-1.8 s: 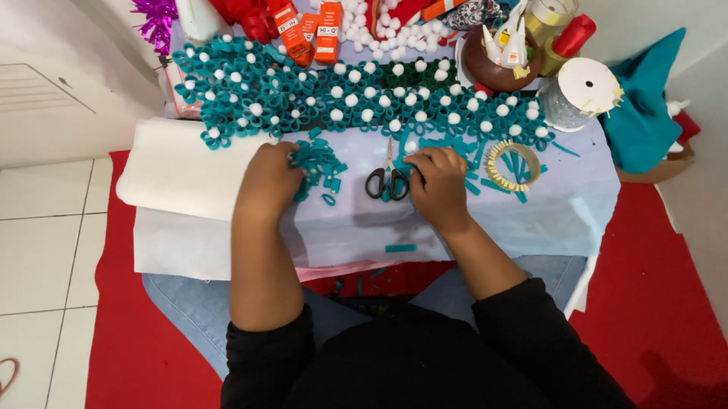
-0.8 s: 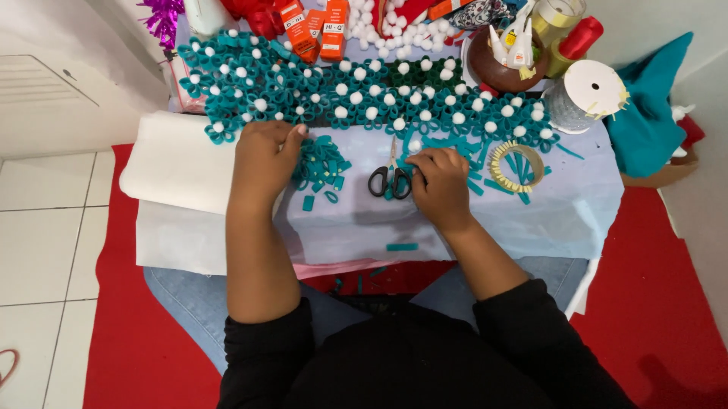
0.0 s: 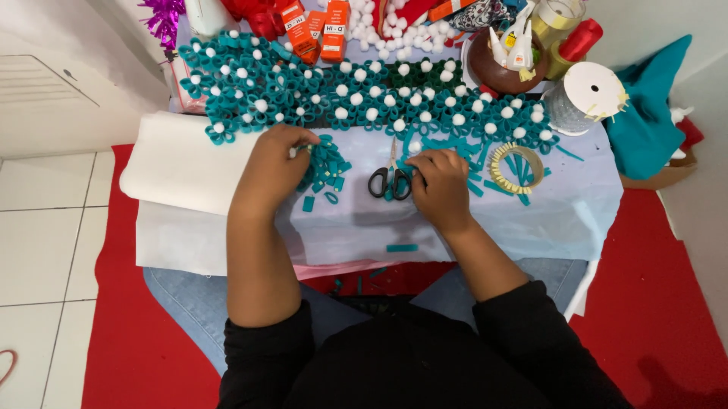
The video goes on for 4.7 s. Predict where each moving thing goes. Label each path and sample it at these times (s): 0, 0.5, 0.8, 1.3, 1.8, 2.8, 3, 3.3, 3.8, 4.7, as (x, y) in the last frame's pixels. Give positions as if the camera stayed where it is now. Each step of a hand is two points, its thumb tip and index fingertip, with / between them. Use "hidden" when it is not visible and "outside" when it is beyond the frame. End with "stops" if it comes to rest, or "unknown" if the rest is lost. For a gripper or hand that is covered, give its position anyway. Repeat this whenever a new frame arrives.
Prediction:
left hand: (305, 152)/(317, 143) (330, 194)/(309, 193) (323, 192)/(312, 191) (321, 192)/(317, 193) (293, 157)/(297, 150) (287, 153)/(297, 152) (284, 155)/(298, 151) (310, 163)/(318, 139) (326, 150)/(324, 136) (403, 166)/(403, 162)

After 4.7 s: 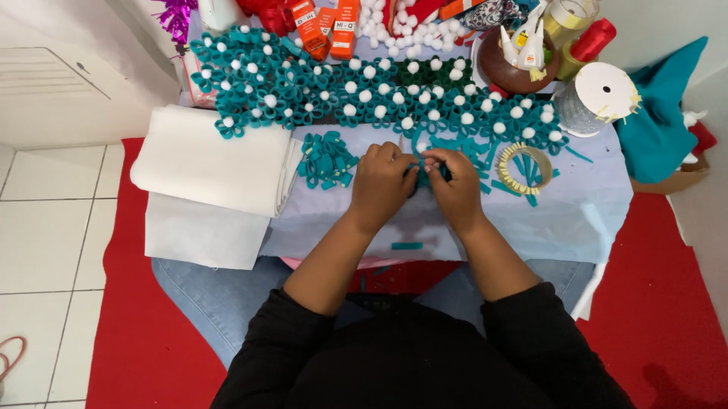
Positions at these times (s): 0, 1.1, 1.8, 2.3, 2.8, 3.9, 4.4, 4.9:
teal felt strip: (407, 245) (407, 245) (403, 233) (412, 256) (422, 284) hidden hidden hidden
teal felt strip: (419, 162) (415, 160) (410, 159) (410, 161) (410, 160) (404, 153) (409, 154) (414, 154)
right hand: (427, 168)/(423, 157) (424, 184)/(427, 180) (410, 251)/(410, 228) (411, 261)/(407, 247) (415, 294)/(405, 271) (421, 148)/(430, 153) (450, 59)/(447, 54) (494, 52)/(488, 31)

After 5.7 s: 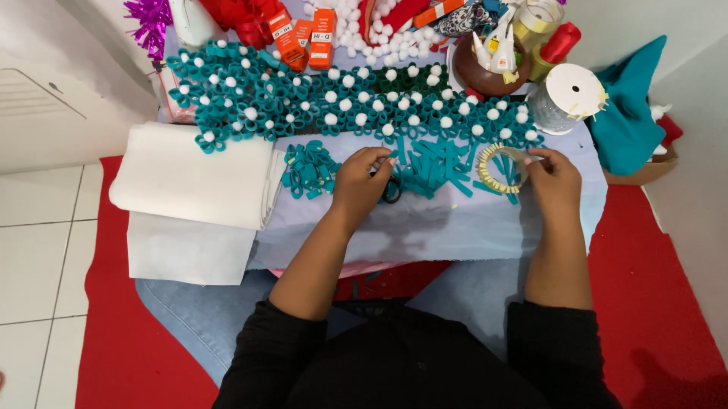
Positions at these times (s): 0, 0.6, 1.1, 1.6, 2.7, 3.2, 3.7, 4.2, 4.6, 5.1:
left hand: (390, 160)/(393, 157) (390, 161)/(394, 157) (390, 161)/(394, 157) (391, 163)/(395, 159) (390, 162)/(394, 159) (388, 160)/(392, 156) (373, 159)/(388, 146) (379, 154)/(383, 143) (386, 155)/(383, 146) (384, 155)/(387, 139)
right hand: (528, 164)/(528, 156) (525, 179)/(525, 169) (541, 164)/(538, 171) (531, 163)/(534, 168) (537, 165)/(532, 166) (440, 147)/(445, 135) (399, 153)/(401, 135) (392, 160)/(391, 142) (393, 157)/(402, 133) (400, 156)/(411, 133)

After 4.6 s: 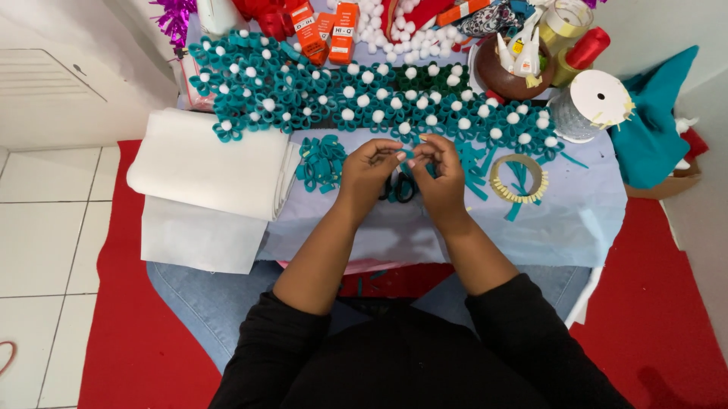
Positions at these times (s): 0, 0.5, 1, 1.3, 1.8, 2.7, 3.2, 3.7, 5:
teal felt strip: (406, 156) (409, 153) (405, 156) (405, 156) (405, 157) (406, 158) (405, 156) (405, 156) (339, 148)
left hand: (404, 155)/(401, 146) (402, 155)/(407, 139) (400, 156)/(396, 133) (401, 155)/(396, 134) (402, 156)/(396, 136) (404, 158)/(397, 142) (402, 156)/(399, 139) (403, 154)/(400, 135) (350, 150)/(359, 131)
right hand: (411, 157)/(422, 134) (418, 156)/(431, 134) (417, 152)/(411, 153) (412, 155)/(409, 153) (411, 154)/(410, 152) (411, 152)/(410, 150) (410, 154)/(418, 146) (409, 154)/(408, 150) (413, 166)/(416, 174)

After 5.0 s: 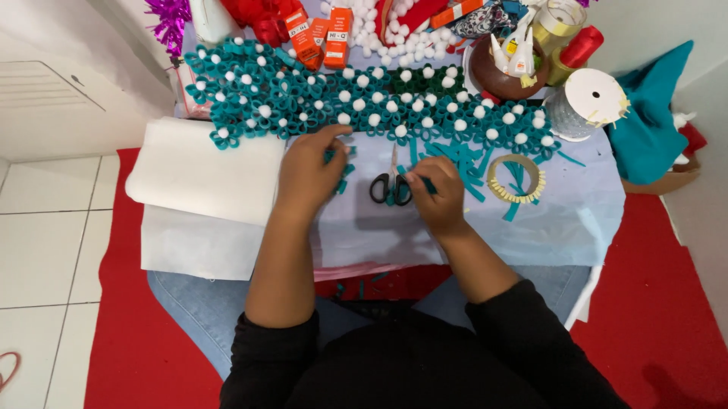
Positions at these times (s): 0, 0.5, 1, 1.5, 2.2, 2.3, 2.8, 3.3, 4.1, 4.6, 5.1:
left hand: (344, 155)/(352, 136) (371, 152)/(383, 136) (412, 172)/(418, 154) (411, 169)/(415, 163) (410, 164)/(414, 166) (412, 165)/(413, 170) (413, 171)/(417, 167) (413, 171)/(421, 164) (415, 174)/(418, 166) (416, 177)/(418, 159) (415, 178)/(419, 160)
right hand: (407, 170)/(411, 177) (422, 173)/(422, 164) (429, 161)/(428, 158) (416, 170)/(420, 171) (437, 158)/(437, 153) (441, 161)/(444, 150) (449, 161)/(450, 142) (443, 162)/(460, 142) (431, 170)/(443, 152) (429, 174)/(444, 157) (555, 163)/(551, 168)

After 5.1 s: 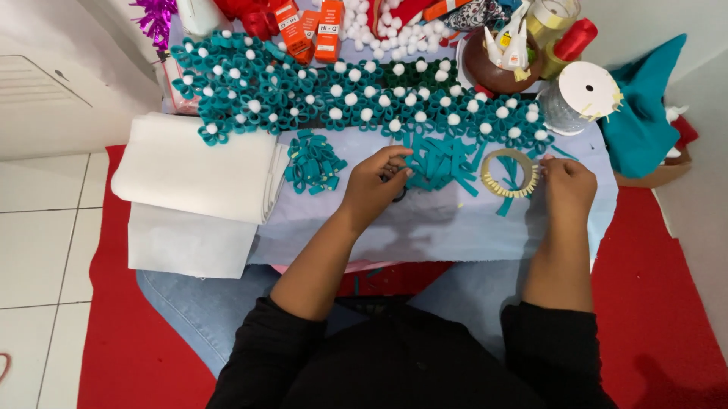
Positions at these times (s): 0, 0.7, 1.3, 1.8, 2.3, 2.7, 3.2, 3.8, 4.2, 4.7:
right hand: (549, 156)/(545, 161) (561, 156)/(558, 155) (412, 163)/(411, 160) (415, 164)/(413, 161) (420, 164)/(421, 151) (416, 164)/(415, 160) (412, 164)/(413, 149) (414, 167)/(413, 162) (412, 169)/(411, 164) (414, 165)/(409, 167)

